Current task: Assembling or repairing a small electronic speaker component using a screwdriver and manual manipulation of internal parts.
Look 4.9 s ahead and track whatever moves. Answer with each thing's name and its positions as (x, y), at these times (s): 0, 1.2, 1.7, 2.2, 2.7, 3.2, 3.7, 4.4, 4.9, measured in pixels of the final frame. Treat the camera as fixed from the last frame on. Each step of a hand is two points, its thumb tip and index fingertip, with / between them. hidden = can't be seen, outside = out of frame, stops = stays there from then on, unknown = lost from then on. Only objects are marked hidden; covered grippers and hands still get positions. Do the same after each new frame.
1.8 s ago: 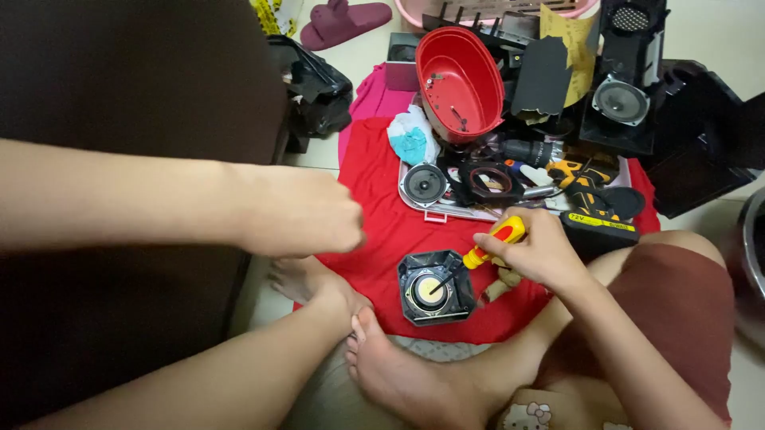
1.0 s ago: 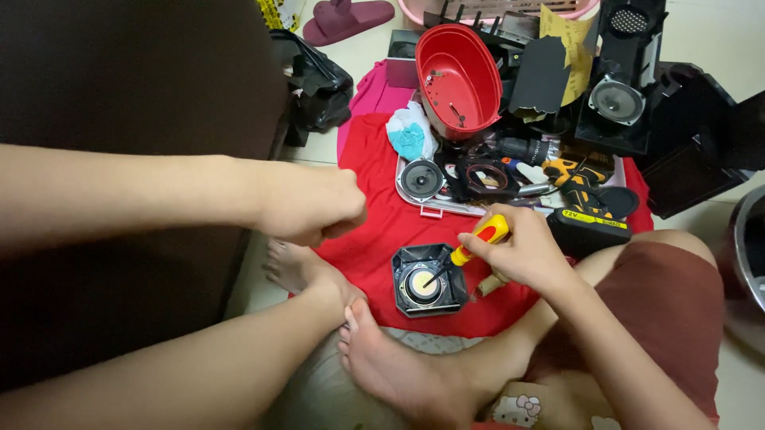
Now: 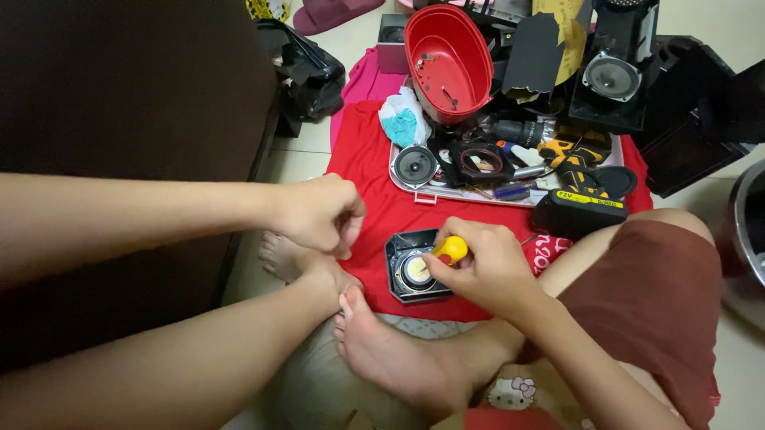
yellow and red screwdriver: (447, 253) (566, 241) (574, 240) (577, 240) (581, 240) (583, 241) (583, 240) (576, 233) (573, 217)
left hand: (343, 254)/(338, 245) (428, 240)/(421, 234) (421, 225)/(424, 226) (423, 222)/(427, 223) (428, 220)/(431, 218) (426, 220)/(430, 215) (427, 219)/(435, 215) (432, 208)/(431, 219) (419, 199)/(423, 202)
right hand: (428, 265)/(440, 253) (569, 214)/(564, 230) (592, 221)/(585, 230) (596, 219)/(588, 229) (604, 220)/(592, 223) (606, 221)/(594, 226) (608, 221)/(595, 222) (592, 215)/(589, 222) (596, 198)/(591, 204)

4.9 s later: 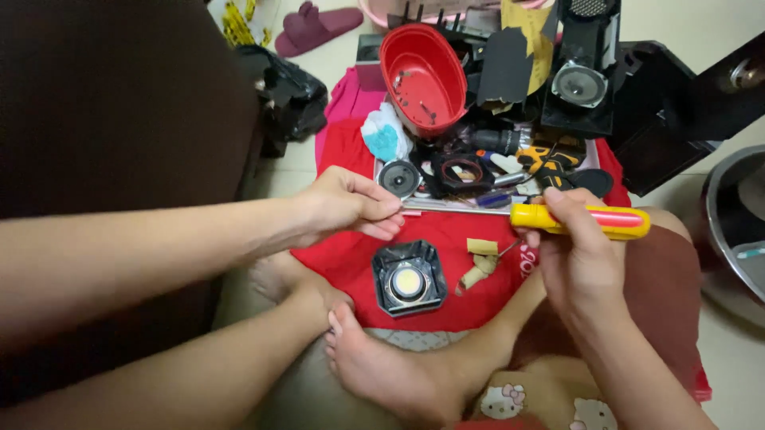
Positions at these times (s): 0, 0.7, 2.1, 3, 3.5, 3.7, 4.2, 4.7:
yellow and red screwdriver: (539, 216) (461, 152) (469, 168) (446, 182) (433, 178) (422, 178) (416, 178) (423, 176)
small dark screw: hidden (325, 151) (335, 159) (299, 185) (287, 170) (276, 168) (257, 185) (271, 174)
left hand: (392, 208)/(397, 210) (318, 149)/(320, 149) (323, 157)/(334, 162) (290, 185)/(291, 184) (271, 173)/(280, 178) (265, 169)/(270, 176) (246, 185)/(251, 194) (258, 172)/(263, 179)
right hand: (558, 197)/(555, 203) (473, 125)/(465, 137) (492, 147)/(482, 151) (458, 151)/(458, 163) (455, 152)/(451, 159) (447, 154)/(441, 156) (439, 151)/(436, 151) (449, 151)/(441, 157)

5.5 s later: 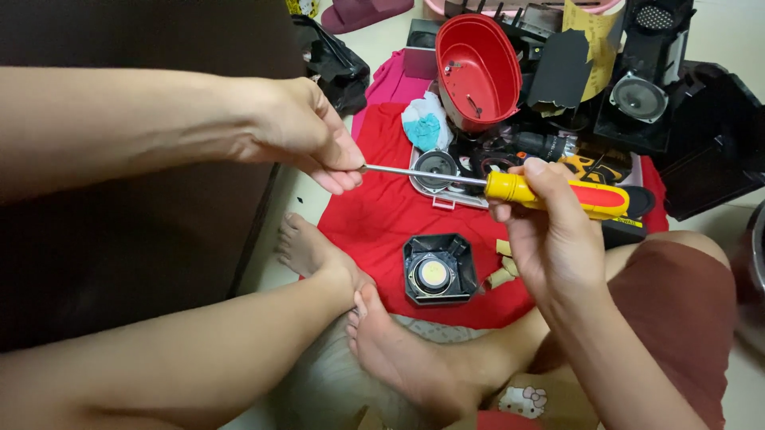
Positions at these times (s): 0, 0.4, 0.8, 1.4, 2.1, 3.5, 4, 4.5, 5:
yellow and red screwdriver: (509, 188) (534, 198) (557, 210) (505, 222) (501, 208) (491, 250) (483, 249) (485, 242) (472, 239)
black square speaker housing with driver: (439, 268) (439, 268) (439, 268) (439, 268) (439, 268) (413, 262) (414, 264) (413, 263) (421, 259)
small dark screw: (362, 167) (395, 195) (425, 191) (409, 179) (429, 169) hidden hidden hidden hidden
left hand: (353, 167)/(354, 172) (386, 191)/(388, 199) (422, 175)/(422, 200) (493, 198)/(490, 206) (496, 185)/(496, 200) (447, 288)/(380, 251) (455, 291)/(379, 248) (454, 290)/(377, 247) (413, 266)/(411, 260)
right hand: (539, 167)/(531, 163) (569, 176)/(560, 180) (600, 192)/(588, 190) (557, 204)/(534, 209) (562, 205)/(559, 219) (510, 237)/(508, 244) (485, 232)/(494, 248) (488, 230)/(496, 241) (455, 239)/(472, 234)

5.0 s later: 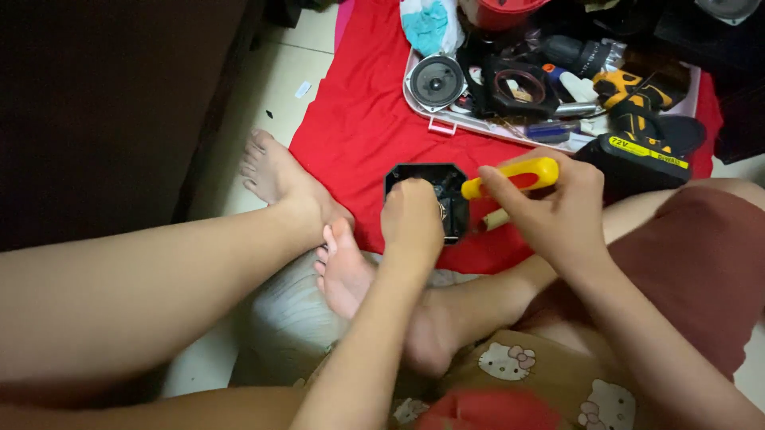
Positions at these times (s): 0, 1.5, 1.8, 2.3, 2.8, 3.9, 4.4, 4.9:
yellow and red screwdriver: (493, 183) (509, 225) (481, 239) (469, 249) stops
black square speaker housing with driver: (430, 201) (437, 204) (430, 201) (430, 201) (430, 201) (416, 199) (413, 196) (399, 194)
left hand: (420, 208)/(419, 201) (423, 203)/(426, 201) (471, 240)/(459, 226) (473, 235)/(466, 220) (477, 240)/(463, 217) (385, 221)/(368, 219) (379, 230)/(378, 218) (368, 228)/(376, 218)
right hand: (476, 177)/(498, 173) (520, 258)/(527, 226) (504, 247)/(509, 220) (478, 236)/(475, 227) (482, 240)/(474, 239) (401, 208)/(402, 210) (403, 205)/(413, 201) (404, 207)/(411, 207)

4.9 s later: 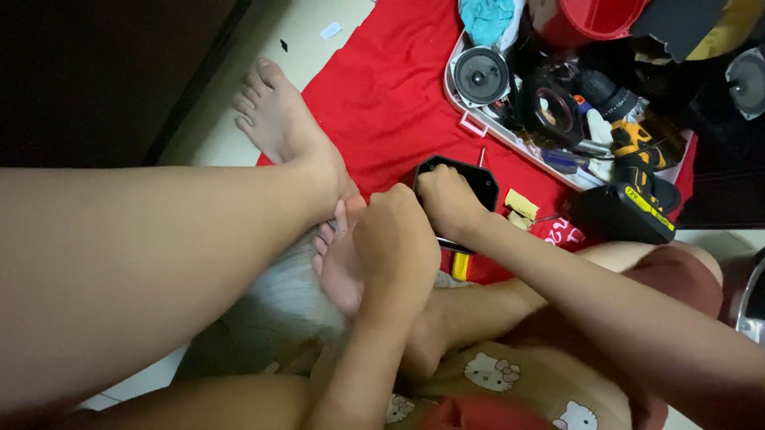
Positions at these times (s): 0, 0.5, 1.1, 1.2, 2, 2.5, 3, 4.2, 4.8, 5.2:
black square speaker housing with driver: (457, 199) (454, 201) (455, 203) (455, 203) (462, 206) (475, 226) (475, 226) (464, 204) (451, 199) (452, 197)
left hand: (401, 225)/(409, 216) (400, 226)/(408, 219) (404, 227)/(408, 220) (401, 226)/(410, 220) (412, 230)/(421, 226) (482, 180)/(483, 185) (492, 195)/(488, 203) (430, 232)/(413, 221) (422, 239)/(410, 226) (420, 238)/(412, 231)
right hand: (420, 205)/(426, 206) (420, 203)/(429, 203) (434, 199)/(435, 199) (431, 201)/(435, 203) (431, 201)/(435, 206) (490, 201)/(495, 192) (495, 217)/(503, 201) (424, 204)/(430, 197) (429, 196)/(419, 194) (432, 201)/(420, 196)

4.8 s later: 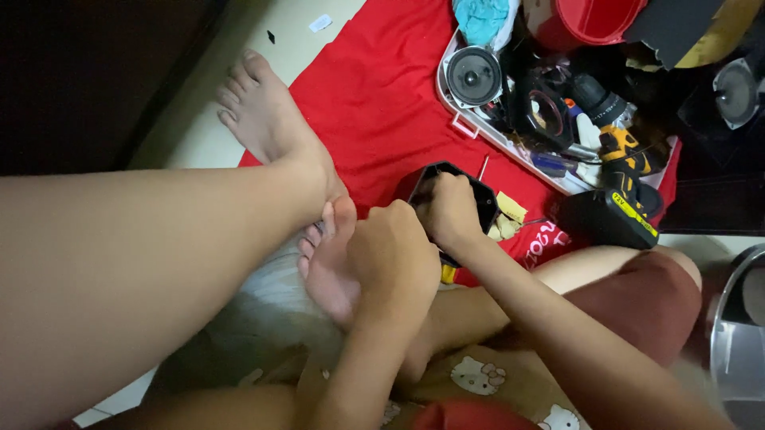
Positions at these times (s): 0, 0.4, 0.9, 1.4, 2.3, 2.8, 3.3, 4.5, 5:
yellow and red screwdriver: (449, 270) (449, 270) (449, 270) (449, 270) (449, 270) (449, 270) (449, 270) (508, 217) (606, 231)
black square speaker housing with driver: (449, 210) (451, 209) (452, 212) (456, 211) (455, 212) (461, 214) (466, 223) (503, 273) (503, 273)
left hand: (418, 249)/(406, 235) (417, 249)/(408, 241) (409, 247)/(405, 242) (414, 248)/(407, 241) (417, 250)/(408, 243) (423, 249)/(408, 229) (418, 235)/(404, 226) (486, 195)/(487, 179) (432, 205)/(393, 148)
right hand: (425, 202)/(414, 200) (427, 208)/(415, 202) (425, 207)/(427, 206) (428, 204)/(429, 202) (430, 201)/(430, 202) (426, 205)/(428, 199) (479, 279)/(489, 283) (567, 270)/(556, 244) (616, 228)/(619, 218)

